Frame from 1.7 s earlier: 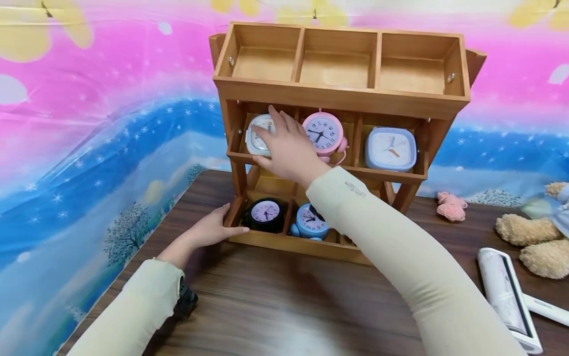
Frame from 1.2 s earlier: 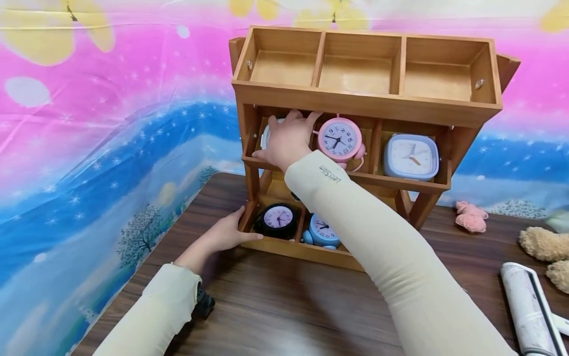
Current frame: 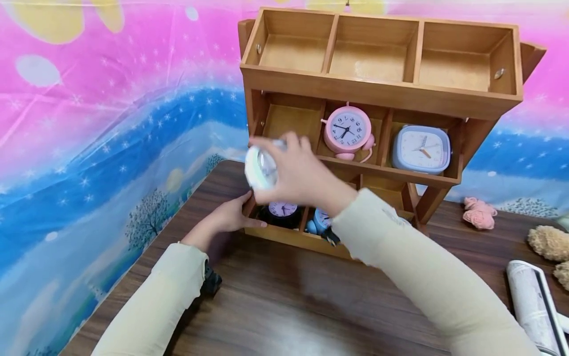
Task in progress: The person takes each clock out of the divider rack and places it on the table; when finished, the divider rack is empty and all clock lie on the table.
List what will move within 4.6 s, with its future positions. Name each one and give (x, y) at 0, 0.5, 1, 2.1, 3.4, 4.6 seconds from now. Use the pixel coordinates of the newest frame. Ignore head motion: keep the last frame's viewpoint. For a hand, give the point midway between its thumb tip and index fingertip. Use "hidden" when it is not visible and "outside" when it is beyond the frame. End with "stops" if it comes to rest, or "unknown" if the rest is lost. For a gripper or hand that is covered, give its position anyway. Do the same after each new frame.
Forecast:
mint rounded square clock: (267, 166) (258, 264) (262, 269) (267, 265) stops
pink twin-bell alarm clock: (348, 130) (348, 130) (348, 130) (346, 126) (331, 262) (335, 277)
right hand: (249, 170) (242, 265) (244, 270) (327, 124) (310, 256) (323, 216)

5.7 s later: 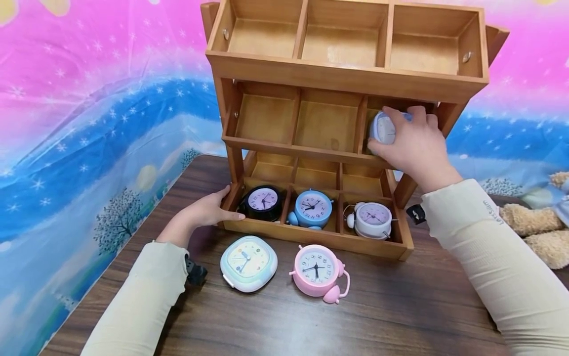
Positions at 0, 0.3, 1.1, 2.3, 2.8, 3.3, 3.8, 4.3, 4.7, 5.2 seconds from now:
periwinkle square clock: (396, 133) (395, 131) (395, 201) (397, 278) (382, 284) stops
black twin-bell alarm clock: (263, 202) (263, 202) (263, 202) (263, 202) (263, 202) (263, 202) (262, 201) (261, 199) (263, 188) (255, 238)
right hand: (368, 125) (370, 121) (365, 196) (362, 270) (348, 254) (267, 211) (248, 196) (245, 194) (247, 184) (234, 236)

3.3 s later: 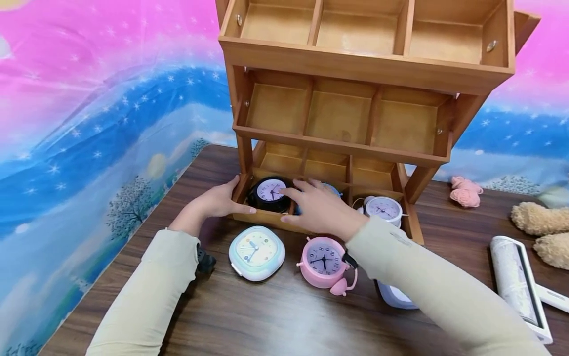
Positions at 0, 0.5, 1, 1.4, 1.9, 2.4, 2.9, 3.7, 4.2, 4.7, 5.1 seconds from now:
black twin-bell alarm clock: (271, 193) (271, 193) (269, 191) (272, 180) (263, 229) (242, 299) (240, 309) stops
right hand: (276, 203) (257, 187) (254, 186) (256, 176) (244, 227) (224, 302) (219, 313) (239, 241) (300, 196) (302, 196) (307, 183)

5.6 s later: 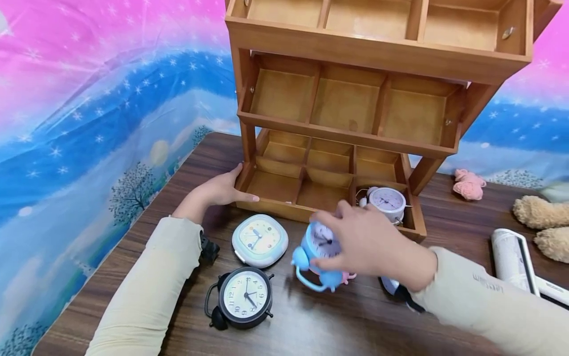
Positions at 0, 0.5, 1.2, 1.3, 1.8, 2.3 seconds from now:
blue twin-bell alarm clock: (327, 245) (326, 299) stops
right hand: (305, 236) (303, 284) (302, 280) (303, 276) (348, 200) (363, 198)

